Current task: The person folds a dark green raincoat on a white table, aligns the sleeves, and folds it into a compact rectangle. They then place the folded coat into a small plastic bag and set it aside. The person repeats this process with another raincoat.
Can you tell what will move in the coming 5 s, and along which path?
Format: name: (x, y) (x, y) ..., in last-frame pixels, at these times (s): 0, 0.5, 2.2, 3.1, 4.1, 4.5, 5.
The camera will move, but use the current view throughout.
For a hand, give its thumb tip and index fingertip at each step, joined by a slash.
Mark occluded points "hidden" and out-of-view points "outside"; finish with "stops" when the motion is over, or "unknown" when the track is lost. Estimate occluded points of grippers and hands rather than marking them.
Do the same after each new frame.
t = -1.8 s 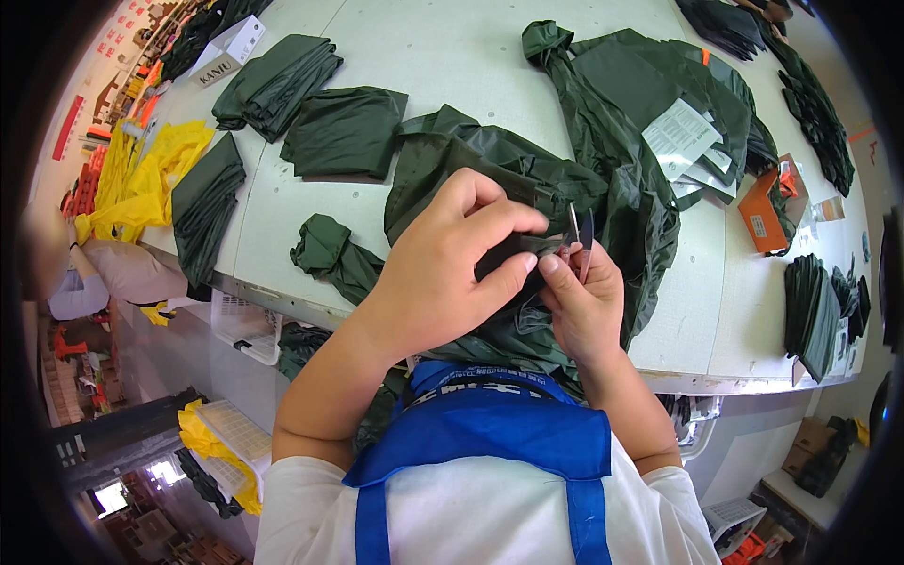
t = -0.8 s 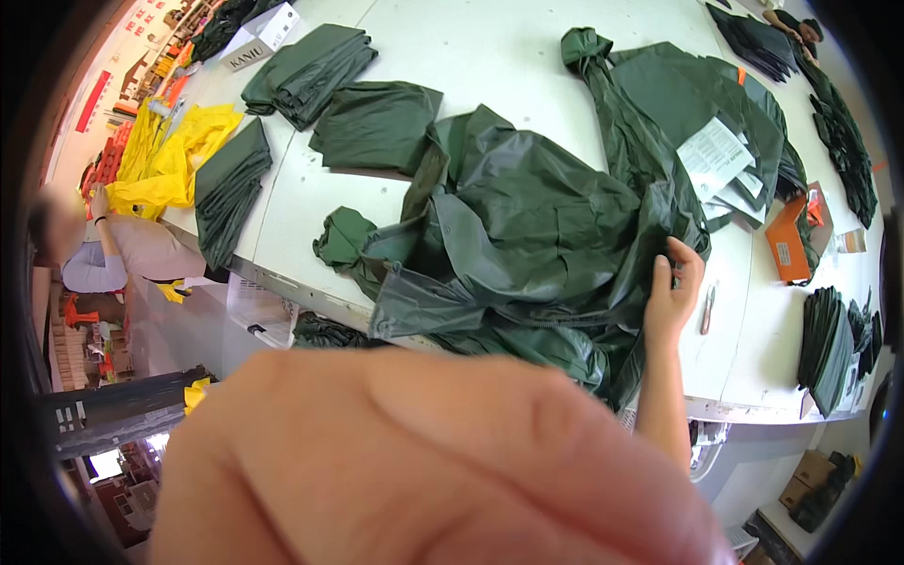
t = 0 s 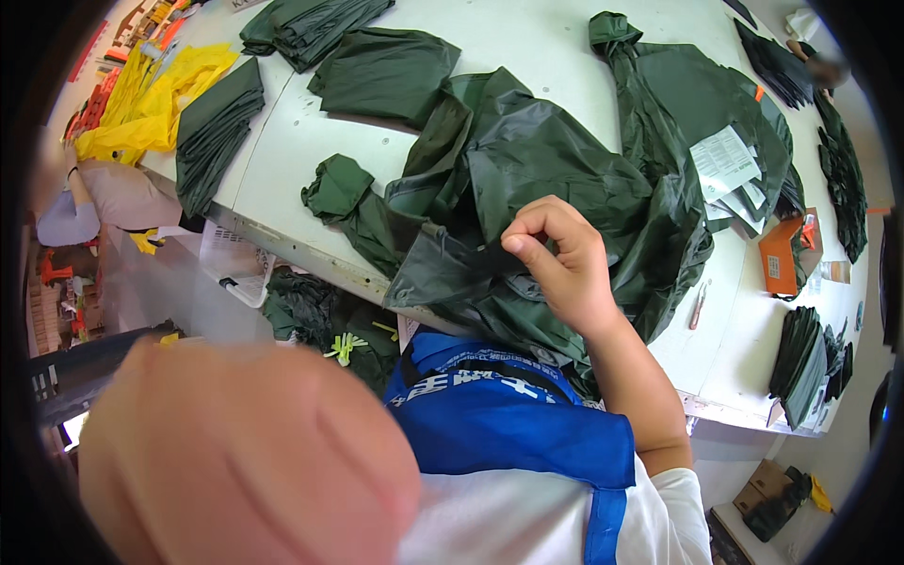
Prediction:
dark green raincoat: (551, 191) (557, 214) (635, 244) (591, 156) (559, 222) (541, 220) (530, 229)
left hand: outside/(393, 560) (473, 238)/(506, 188) (466, 188)/(481, 155) unknown
right hand: (511, 241)/(516, 239) (673, 246)/(703, 230) (882, 268)/(844, 239) (657, 311)/(656, 326) (649, 321)/(651, 316) (645, 320)/(641, 319) (685, 320)/(686, 315)

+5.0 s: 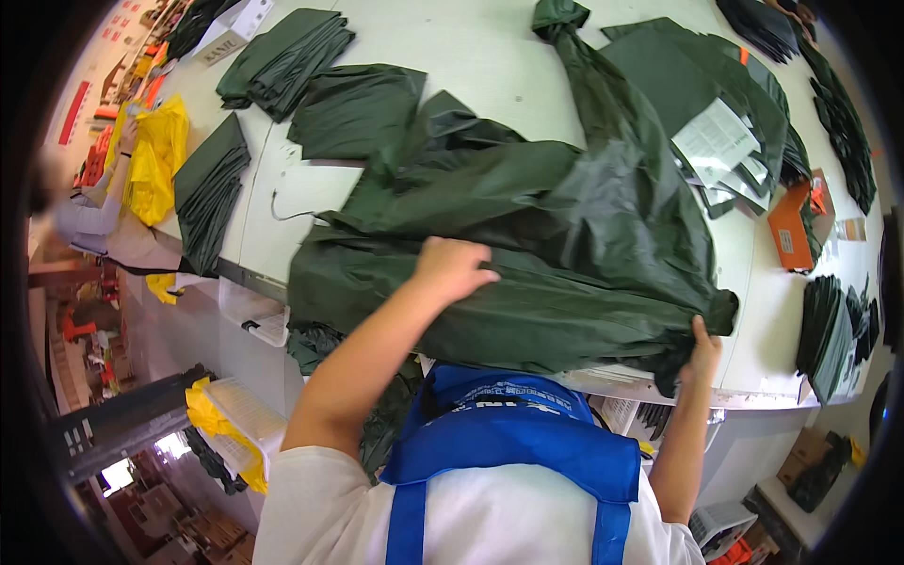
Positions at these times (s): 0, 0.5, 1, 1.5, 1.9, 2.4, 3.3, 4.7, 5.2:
dark green raincoat: (523, 247) (515, 253) (510, 253) (504, 273) (475, 259) (483, 261) (495, 246) (435, 297) (518, 62)
left hand: (491, 280)/(478, 265) (357, 264)/(356, 256) (357, 255)/(356, 240) (350, 292)/(347, 283) (347, 298)/(333, 289) (343, 298)/(328, 291) (352, 292)/(321, 268) (96, 226)/(111, 194) unknown
right hand: (696, 315)/(697, 309) (524, 276)/(525, 264) (502, 288)/(511, 280) (430, 241)/(411, 228) (446, 154)/(428, 145) (358, 267)/(358, 258) (349, 281)/(354, 274) (860, 349)/(854, 321) unknown

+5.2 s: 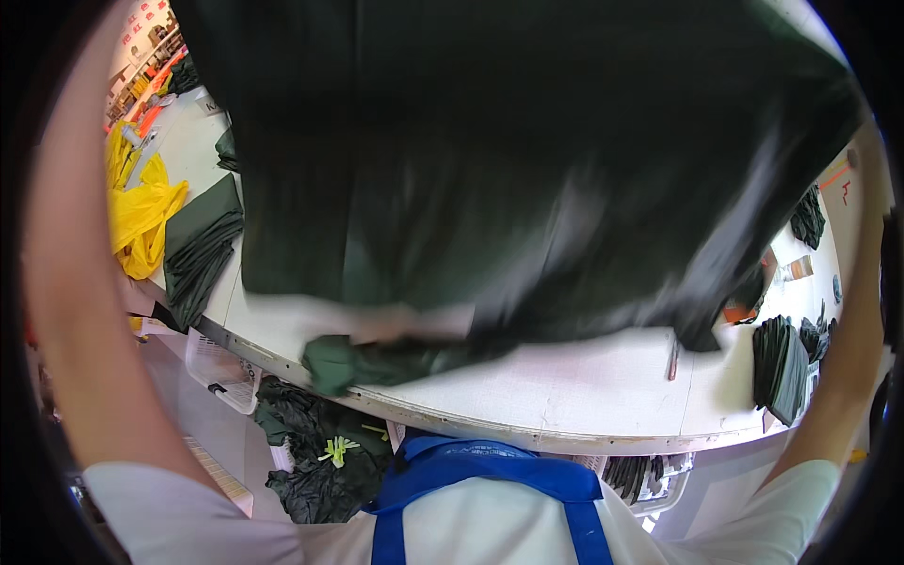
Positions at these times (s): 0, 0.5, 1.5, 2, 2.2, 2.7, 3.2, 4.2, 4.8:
dark green raincoat: (494, 169) (511, 44) (482, 268) (484, 257) (455, 271) (479, 272) (487, 269) (512, 289) (507, 296)
folded dark green garment: (335, 211) (335, 211) (335, 211) (335, 211) (302, 215) (285, 242) (276, 243) stops
left hand: outside (150, 132)/(160, 114) (417, 361)/(420, 325) (418, 366)/(421, 333) (326, 236)/(311, 223) (319, 206)/(315, 179) (378, 140)/(371, 147) (384, 313)/(383, 279) (392, 315)/(385, 282)

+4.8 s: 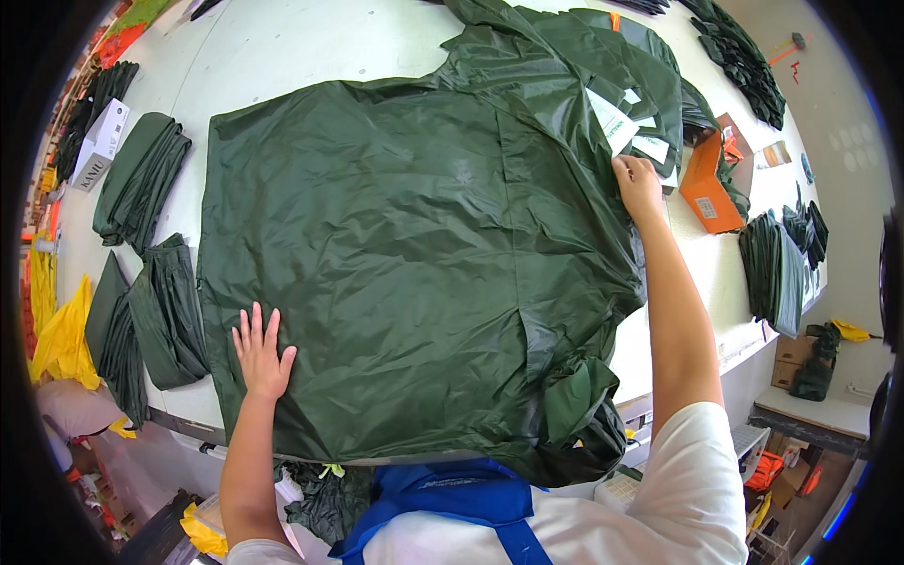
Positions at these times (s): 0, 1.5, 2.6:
dark green raincoat: (424, 268) (412, 288) (395, 276)
left hand: (294, 345)/(274, 310) (473, 484)/(497, 436) (371, 457)/(354, 448)
right hand: (620, 167)/(624, 161) (662, 513)/(649, 474) (561, 360)/(559, 333)

